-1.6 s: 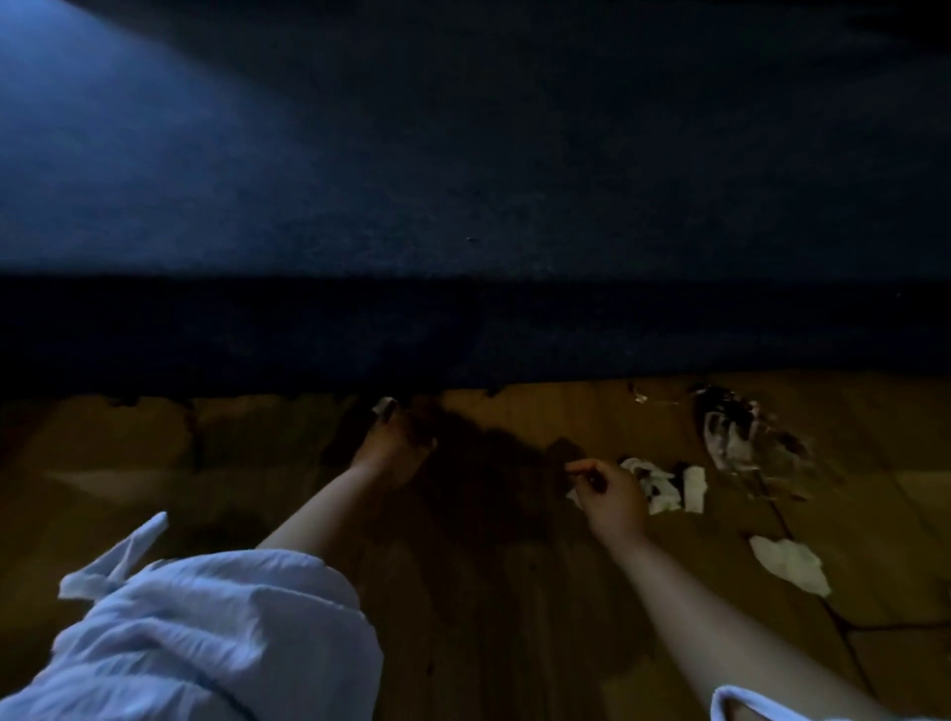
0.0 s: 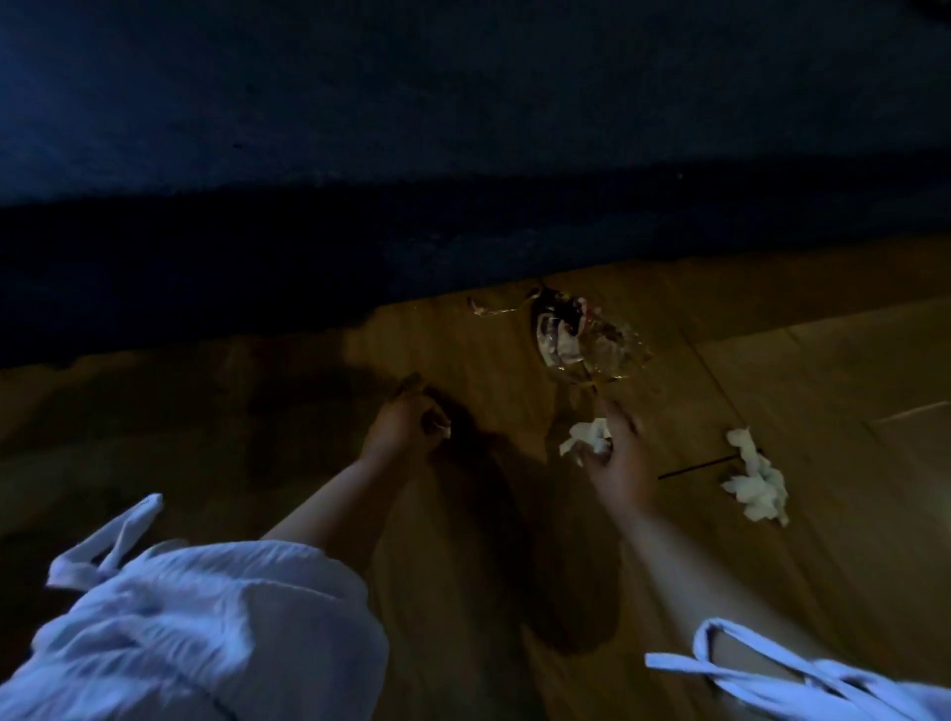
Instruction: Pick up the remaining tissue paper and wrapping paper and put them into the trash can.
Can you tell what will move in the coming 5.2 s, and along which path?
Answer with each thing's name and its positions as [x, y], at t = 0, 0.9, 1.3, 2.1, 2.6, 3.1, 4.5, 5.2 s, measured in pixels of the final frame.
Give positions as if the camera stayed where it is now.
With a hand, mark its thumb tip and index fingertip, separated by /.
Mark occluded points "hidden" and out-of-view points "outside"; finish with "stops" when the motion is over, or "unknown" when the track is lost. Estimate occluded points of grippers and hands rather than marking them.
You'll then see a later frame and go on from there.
crumpled white tissue: [758, 482] [711, 454] [504, 462] hidden hidden hidden hidden hidden
clear plastic wrapper: [582, 336] [582, 336] [582, 336] hidden hidden hidden [579, 346] [197, 416]
small paper scrap: [443, 430] [448, 449] [368, 459] hidden hidden hidden hidden hidden
left hand: [434, 428]/[445, 425] [436, 448]/[454, 450] [347, 457]/[361, 447] unknown
right hand: [579, 446]/[597, 398] [709, 463]/[710, 458] [502, 472]/[512, 450] unknown

